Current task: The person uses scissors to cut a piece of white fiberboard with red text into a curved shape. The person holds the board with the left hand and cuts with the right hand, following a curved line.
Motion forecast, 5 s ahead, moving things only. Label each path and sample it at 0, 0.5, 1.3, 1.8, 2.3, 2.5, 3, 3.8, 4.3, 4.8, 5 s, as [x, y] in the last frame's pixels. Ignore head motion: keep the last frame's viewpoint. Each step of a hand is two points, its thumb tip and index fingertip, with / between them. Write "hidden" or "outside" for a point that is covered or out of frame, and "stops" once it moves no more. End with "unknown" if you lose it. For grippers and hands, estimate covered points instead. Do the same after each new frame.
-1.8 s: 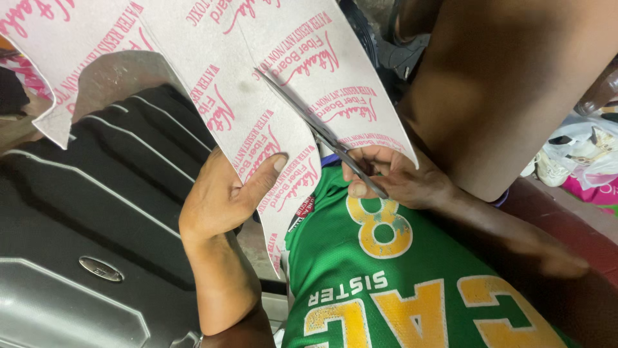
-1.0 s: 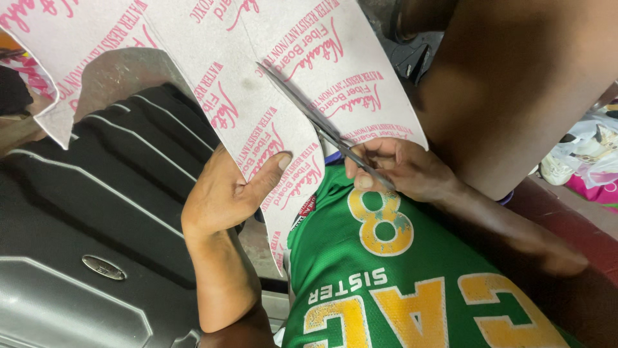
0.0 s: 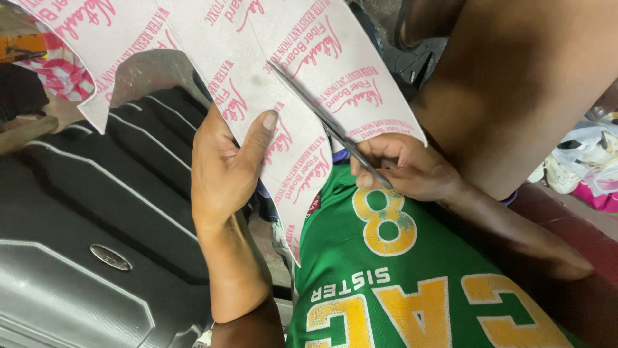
white fiberboard with red text: [232, 43] [239, 48] [237, 48] [235, 48] [235, 48] [239, 50] [243, 50] [237, 55] [230, 51] stops
left hand: [268, 118]/[255, 93] [274, 119]/[260, 101] [271, 123]/[260, 101] [268, 123]/[259, 97] [270, 124]/[260, 98] [272, 124]/[261, 99] [276, 126]/[263, 101] [271, 129]/[263, 103] [277, 131]/[271, 112] stops
right hand: [355, 183]/[356, 175] [346, 179]/[339, 183] [345, 177]/[358, 179] [348, 183]/[357, 179] [347, 186]/[355, 181] [343, 175]/[354, 181] [344, 180]/[352, 182] stops

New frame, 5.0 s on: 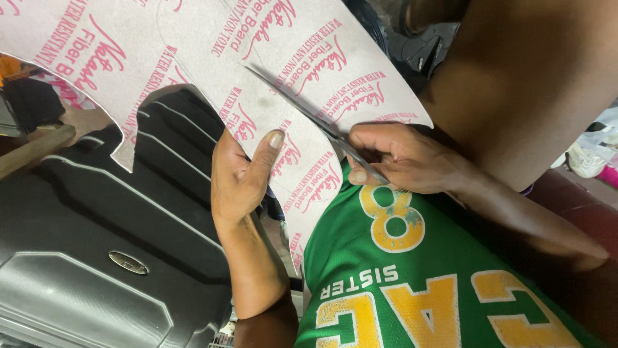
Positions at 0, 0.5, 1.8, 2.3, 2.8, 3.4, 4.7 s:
white fiberboard with red text: [224, 63] [223, 65] [206, 74] [207, 75] [213, 72] [216, 69] [214, 83]
left hand: [277, 132]/[270, 114] [284, 138]/[278, 120] [251, 124]/[255, 96] [249, 125]/[257, 102] [257, 124]/[264, 103] [267, 121]/[271, 99] [259, 110]/[275, 97]

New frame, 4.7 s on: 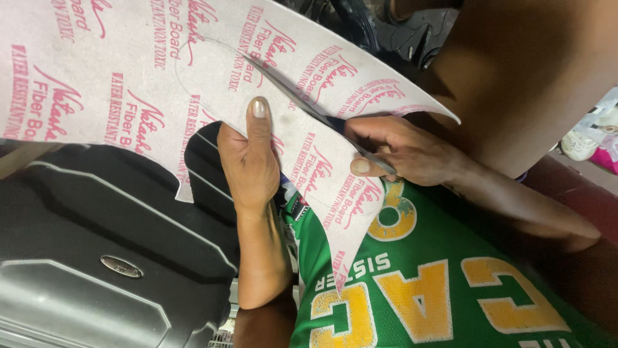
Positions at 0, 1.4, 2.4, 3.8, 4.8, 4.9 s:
white fiberboard with red text: [212, 75] [213, 54] [169, 58] [133, 71] [145, 55] [140, 52]
large metal scissors: [323, 116] [332, 120] [311, 97] [289, 97] [299, 91] [298, 88]
left hand: [257, 103]/[274, 90] [246, 87]/[276, 77] [250, 101]/[274, 123] [228, 101]/[249, 148] [242, 94]/[249, 146] [238, 91]/[251, 138]
right hand: [353, 168]/[349, 164] [378, 164]/[334, 146] [353, 178]/[330, 151] [341, 172]/[311, 133] [351, 148]/[324, 137] [351, 147]/[323, 136]

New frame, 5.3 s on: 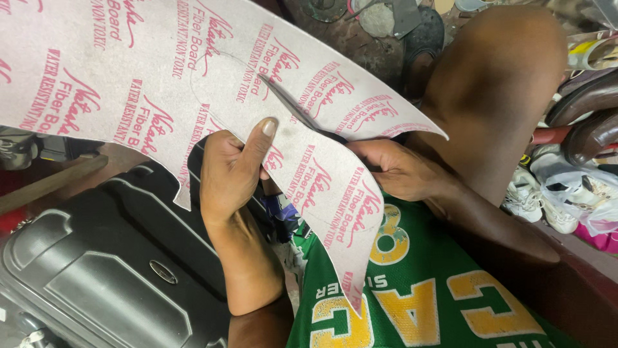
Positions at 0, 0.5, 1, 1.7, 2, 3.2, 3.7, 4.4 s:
white fiberboard with red text: [208, 85] [217, 84] [227, 85] [230, 84] [231, 89] [236, 86] [236, 87] [242, 88]
large metal scissors: [317, 129] [322, 128] [326, 128] [326, 129] [328, 132] stops
left hand: [272, 123]/[270, 164] [282, 125]/[275, 168] [289, 128]/[284, 170] [292, 126]/[291, 163] [295, 130]/[292, 169] [275, 111]/[286, 125] [277, 114]/[290, 143] [283, 117]/[290, 134]
right hand: [351, 182]/[328, 164] [350, 183]/[327, 160] [356, 179]/[336, 150] [353, 189]/[333, 161] [374, 173]/[343, 148] [360, 178]/[348, 144] [368, 174]/[356, 144] [368, 169]/[351, 142]

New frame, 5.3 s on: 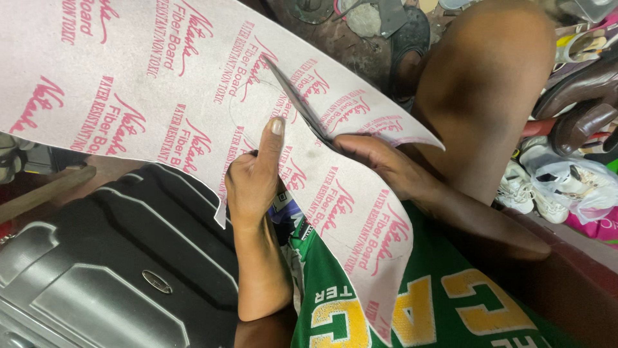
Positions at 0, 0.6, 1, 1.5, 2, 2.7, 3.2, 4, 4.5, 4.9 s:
white fiberboard with red text: [230, 97] [229, 98] [232, 99] [231, 96] [232, 94] [240, 101] [242, 101] [241, 97] [242, 96] [249, 91]
left hand: [275, 125]/[286, 160] [278, 131]/[287, 166] [279, 132]/[289, 152] [281, 130]/[288, 155] [280, 139]/[280, 165] [287, 148]/[291, 165] [291, 153]/[291, 153] [296, 149]/[299, 152] [293, 153]/[291, 151] [296, 149]/[297, 159]
right hand: [346, 171]/[324, 155] [333, 174]/[320, 165] [336, 174]/[318, 164] [333, 172]/[322, 167] [348, 166]/[339, 172] [338, 179]/[346, 174] [338, 182]/[347, 173] [338, 181]/[349, 172] [337, 180]/[347, 173] [339, 176]/[351, 171]

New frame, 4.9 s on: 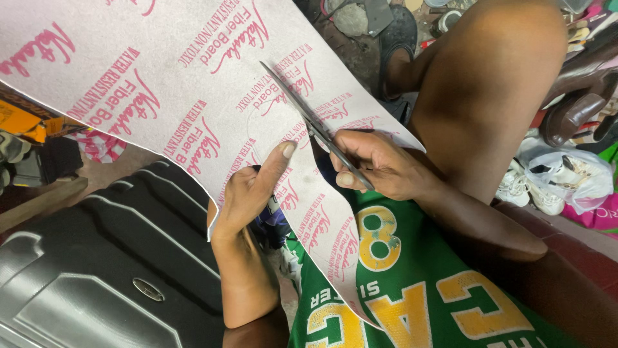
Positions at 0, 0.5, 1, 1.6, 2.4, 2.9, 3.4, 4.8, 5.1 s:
white fiberboard with red text: [236, 93] [243, 89] [249, 86] [253, 91] [258, 96] [263, 94] [260, 99] [294, 56] [298, 72]
large metal scissors: [317, 130] [318, 124] [321, 122] [324, 125] [326, 127] [330, 128] [328, 133] [345, 127] [342, 125]
left hand: [287, 152]/[288, 161] [287, 149]/[288, 158] [289, 145]/[288, 156] [292, 152]/[284, 171] [290, 154]/[285, 160] [290, 157]/[281, 163] [288, 162]/[283, 149] [329, 198]/[306, 166] [364, 220]/[331, 177]
right hand: [333, 178]/[344, 172] [336, 171]/[342, 168] [336, 172]/[344, 170] [337, 177]/[349, 174] [343, 176]/[353, 174] [346, 174]/[354, 170] [349, 182]/[359, 174] [360, 184]/[361, 167] [349, 186]/[355, 165]

